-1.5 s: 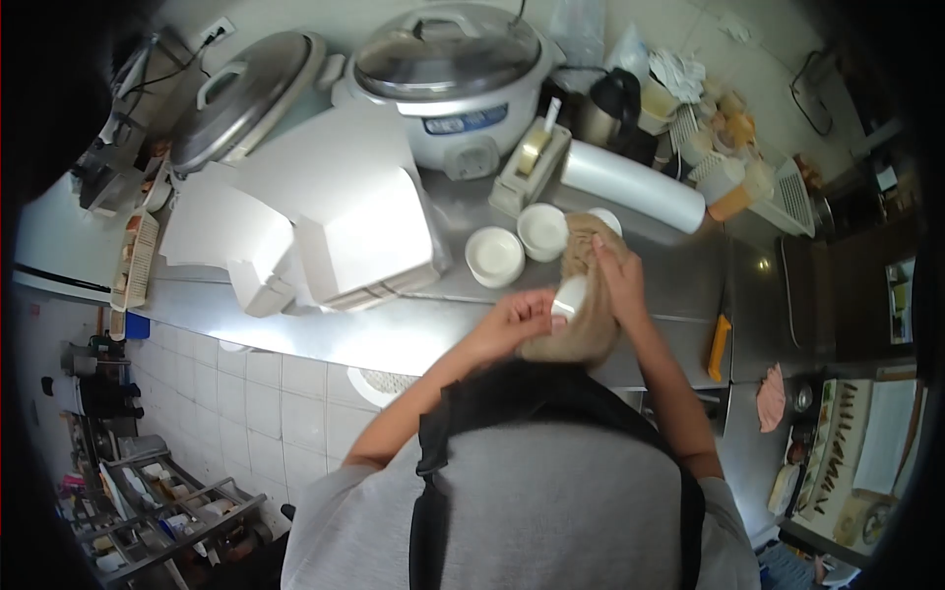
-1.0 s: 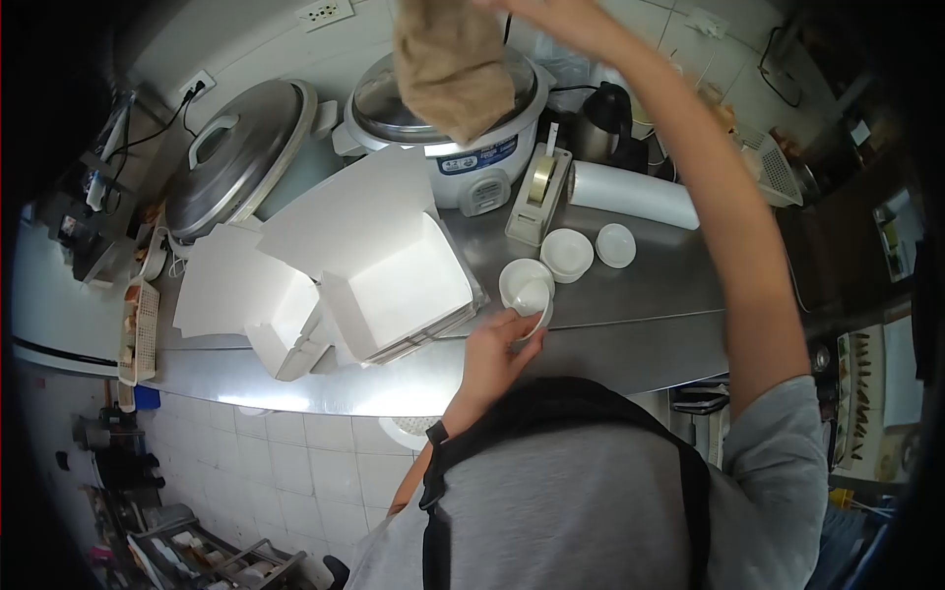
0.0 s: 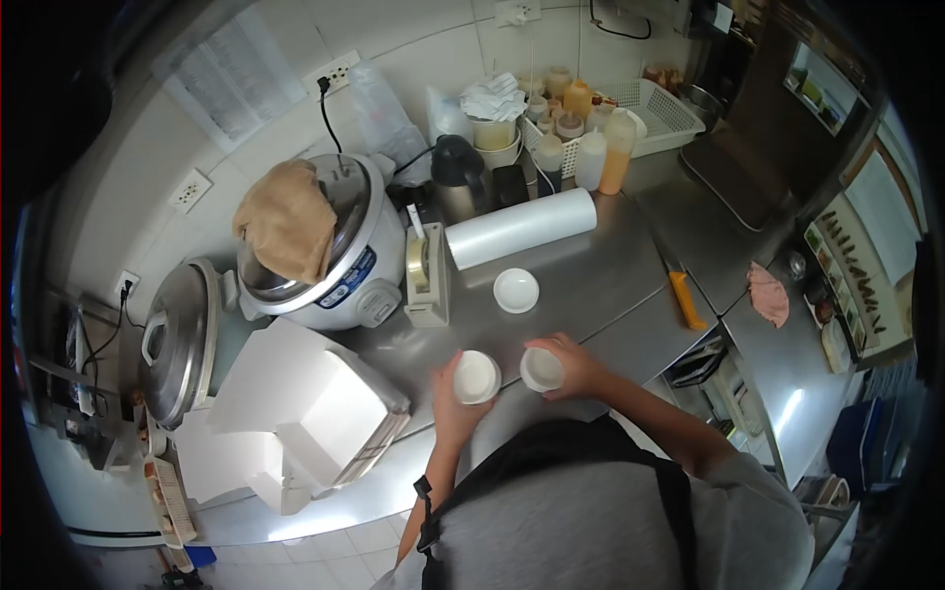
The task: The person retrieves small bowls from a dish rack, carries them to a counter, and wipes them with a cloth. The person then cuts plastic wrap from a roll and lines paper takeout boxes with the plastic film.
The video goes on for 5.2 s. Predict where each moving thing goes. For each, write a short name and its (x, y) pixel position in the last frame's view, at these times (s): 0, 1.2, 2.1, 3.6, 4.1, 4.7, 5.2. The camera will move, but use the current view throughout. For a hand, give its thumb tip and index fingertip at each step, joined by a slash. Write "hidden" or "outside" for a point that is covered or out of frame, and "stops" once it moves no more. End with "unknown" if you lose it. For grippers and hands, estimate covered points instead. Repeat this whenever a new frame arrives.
small white bowl: (474, 375) (603, 280) (603, 280) (603, 280) (604, 279) (634, 237) (501, 197)
stack of small white bowls: (475, 379) (603, 284) (603, 284) (603, 284) (604, 284) (621, 251) (502, 206)
stack of small white bowls: (542, 369) (618, 232) (620, 234) (482, 171) stops
roll of plastic wrap: (521, 229) (522, 225) (522, 260) stops
left hand: (494, 399)/(460, 352) (538, 245)/(537, 195) (542, 208)/(526, 201) (562, 257)/(562, 233) (602, 296)/(577, 281) (617, 268)/(588, 252) (549, 305)/(498, 287)
right hand: (549, 393)/(530, 343) (625, 262)/(604, 213) (625, 257)/(610, 208) (483, 192)/(480, 145) (614, 254)/(609, 252) (630, 231)/(612, 246) (501, 190)/(501, 198)

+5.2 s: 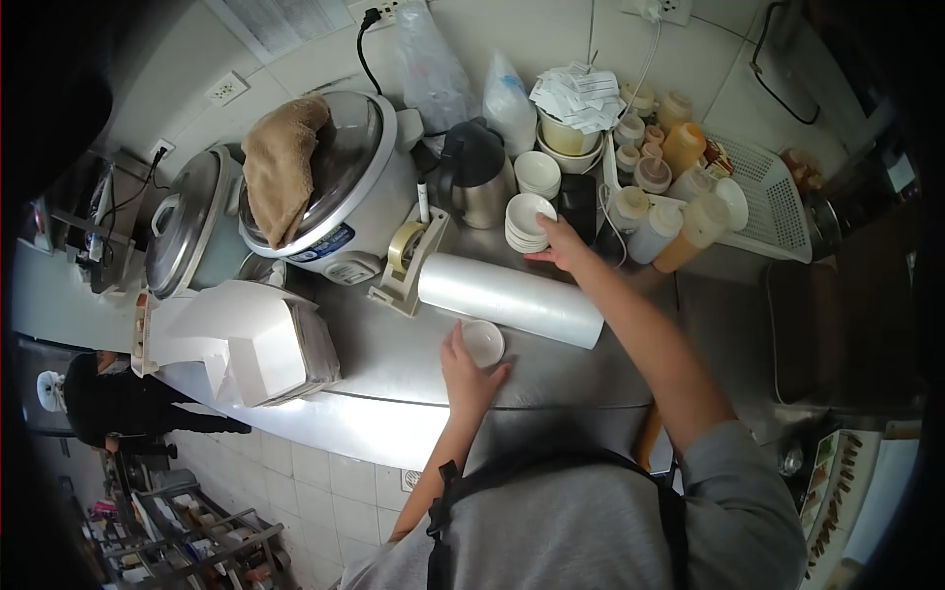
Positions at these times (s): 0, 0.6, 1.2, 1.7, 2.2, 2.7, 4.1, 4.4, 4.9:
shallow white sauce dish: (481, 344) (614, 329) (748, 229) (759, 230) hidden hidden hidden hidden hidden
roll of plastic wrap: (511, 299) (511, 299) (511, 299) (511, 299) (511, 299) (510, 283) (524, 285) stops
small piece of clear tape: hidden hidden hidden hidden hidden hidden (405, 312) (405, 317) (373, 368)
left hand: (504, 364)/(458, 323) (614, 379)/(617, 295) (472, 530)/(489, 498) (473, 504)/(487, 492) (421, 406)/(422, 387) (388, 435)/(395, 423) (407, 314)/(398, 295) (398, 325)/(392, 300) (361, 370)/(366, 356)
right hand: (533, 208)/(536, 212) (637, 323)/(627, 304) (760, 226)/(759, 231) (784, 298)/(779, 294) (583, 346)/(591, 332) (520, 341)/(517, 283) (405, 310)/(407, 307) (416, 312)/(414, 315) (378, 369)/(377, 362)

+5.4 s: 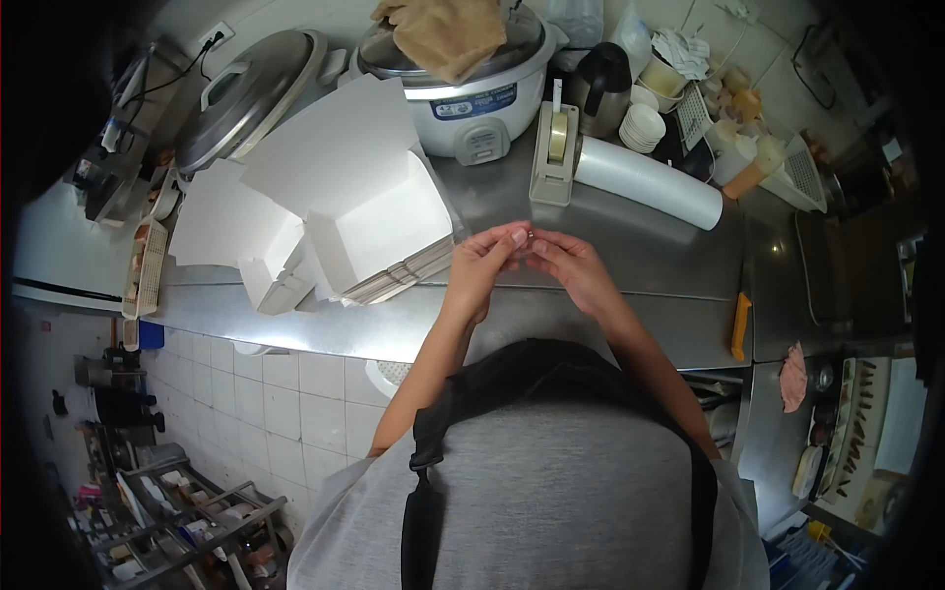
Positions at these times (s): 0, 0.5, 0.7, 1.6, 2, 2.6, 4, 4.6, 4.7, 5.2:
small piece of clear tape: (529, 236) (533, 233) (532, 233) (547, 244) (549, 227) (381, 210) hidden hidden hidden hidden
left hand: (518, 233)/(525, 227) (515, 251)/(523, 227) (507, 258)/(523, 228) (510, 270)/(539, 241) (499, 271)/(520, 234) (490, 317)/(504, 297) (585, 194)/(588, 177) (608, 164)/(606, 147) (613, 163)/(611, 146) (612, 163)/(615, 156)
right hand: (539, 247)/(525, 236) (543, 243)/(532, 243) (541, 244)/(532, 245) (549, 248)/(543, 253) (552, 229)/(550, 243) (391, 208)/(387, 206) (714, 212)/(722, 209) (719, 181)/(707, 189) (721, 179)/(708, 188) (715, 180)/(717, 184)

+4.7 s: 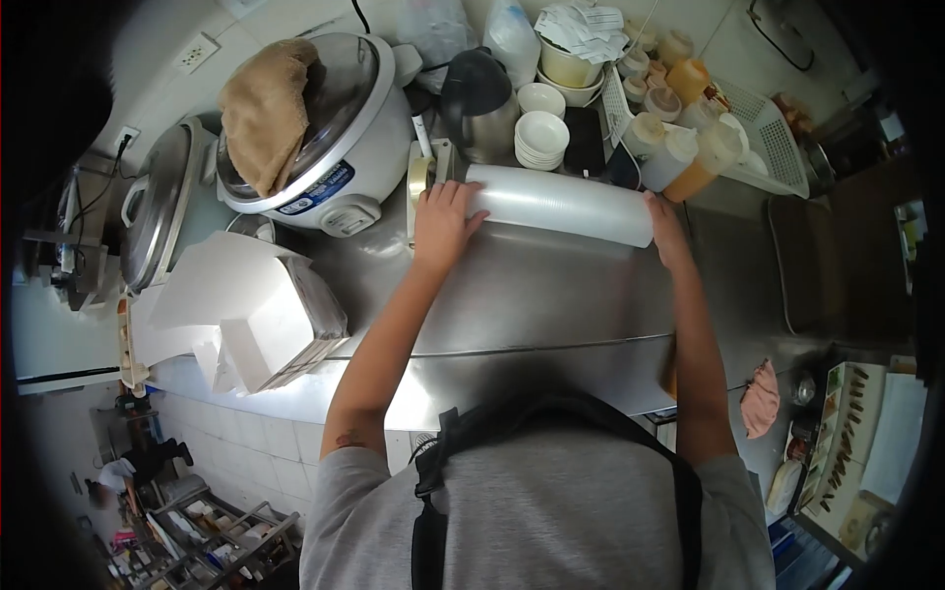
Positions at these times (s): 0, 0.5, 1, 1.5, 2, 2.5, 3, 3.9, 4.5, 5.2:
roll of plastic wrap: (560, 204) (562, 199) (564, 193) (563, 194) (561, 192) (562, 198) (546, 221) (551, 205) stops
beige tape dispenser: (431, 178) (431, 178) (431, 178) (431, 178) (431, 178) (431, 178) (431, 178) (431, 178) (431, 178) (428, 202)
clear plastic film sheet: hidden hidden hidden hidden hidden (554, 281) (585, 506) (528, 540) (544, 438) (553, 389)
left hand: (484, 212)/(477, 194) (484, 212)/(483, 204) (499, 226)/(508, 201) (517, 218)/(522, 203) (543, 230)/(541, 199) (474, 271)/(483, 268) (465, 376)/(480, 365) (477, 463)/(478, 452) (473, 418)/(471, 412) (441, 262)/(400, 242)
right hand: (650, 191)/(638, 199) (641, 193)/(649, 194) (556, 222)/(546, 197) (562, 209)/(567, 193) (565, 227)/(572, 219) (595, 292)/(594, 275) (616, 421)/(597, 402) (589, 475)/(569, 464) (587, 417)/(582, 407) (554, 291)/(546, 273)

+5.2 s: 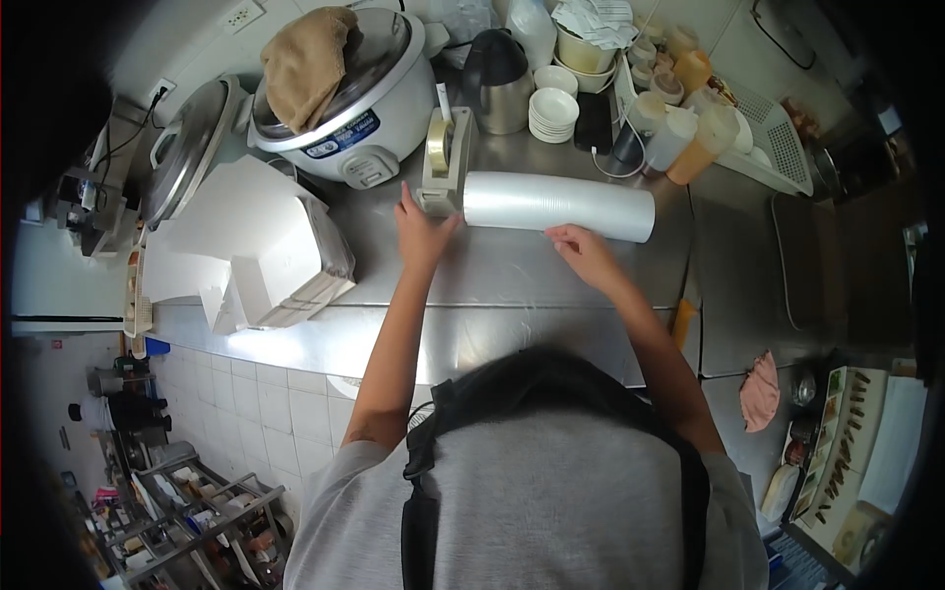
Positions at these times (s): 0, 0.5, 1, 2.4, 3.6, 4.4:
knife with orange handle: (687, 304) (687, 304) (694, 306) (613, 215) (589, 190) (588, 191)
clear plastic film sheet: (549, 302) (549, 302) (546, 296) (537, 290) (510, 283) (516, 295)
left hand: (451, 213)/(414, 191) (443, 212)/(402, 200) (490, 263)/(477, 255) (485, 228)/(470, 231) (485, 248)/(475, 203) (484, 250)/(473, 198)
right hand: (557, 248)/(549, 231) (591, 224)/(588, 204) (678, 324)/(704, 303) (613, 222)/(613, 209) (596, 203)/(570, 187) (604, 200)/(563, 188)

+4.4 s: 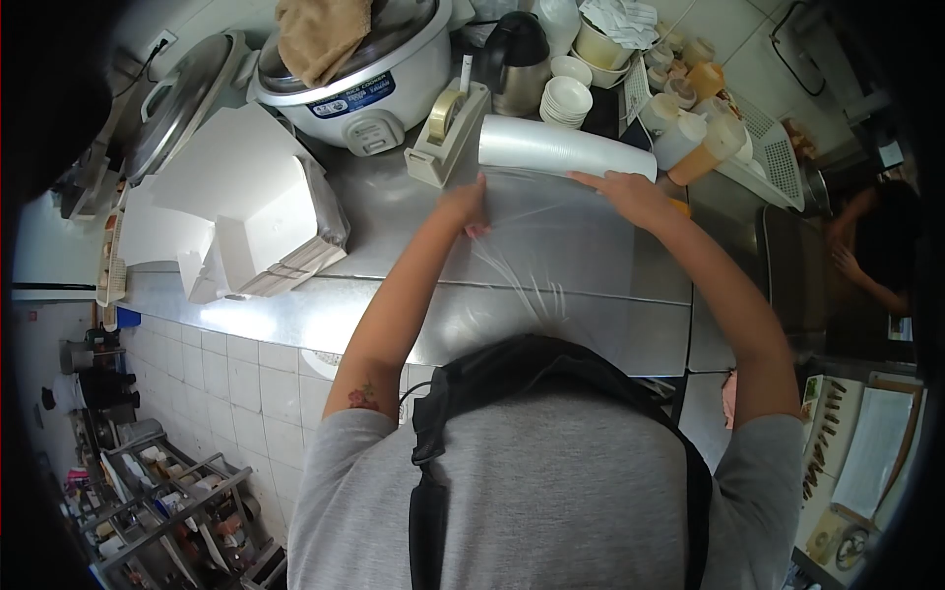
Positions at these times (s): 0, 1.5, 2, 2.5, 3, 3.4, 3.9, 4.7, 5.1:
knife with orange handle: (598, 180) (602, 176) (607, 179) (690, 222) (729, 287) (689, 305) (682, 309) stops
clear plastic film sheet: (546, 268) (549, 264) (548, 265) (546, 271) (554, 288) (559, 298) (570, 308) (454, 314) (216, 292)
left hand: (485, 228)/(478, 176) (484, 232)/(474, 173) (483, 230)/(474, 171) (484, 231)/(473, 175) (499, 293)/(525, 262) (495, 315)/(511, 293) (508, 318)/(505, 297) (360, 319)/(357, 274) (176, 287)/(150, 256)
right hand: (613, 190)/(574, 174) (611, 187)/(578, 170) (623, 182)/(584, 174) (706, 229)/(669, 205) (734, 309)/(727, 272) (677, 312)/(694, 276) (677, 298)/(704, 272) (543, 245)/(545, 236) (327, 178)/(302, 169)

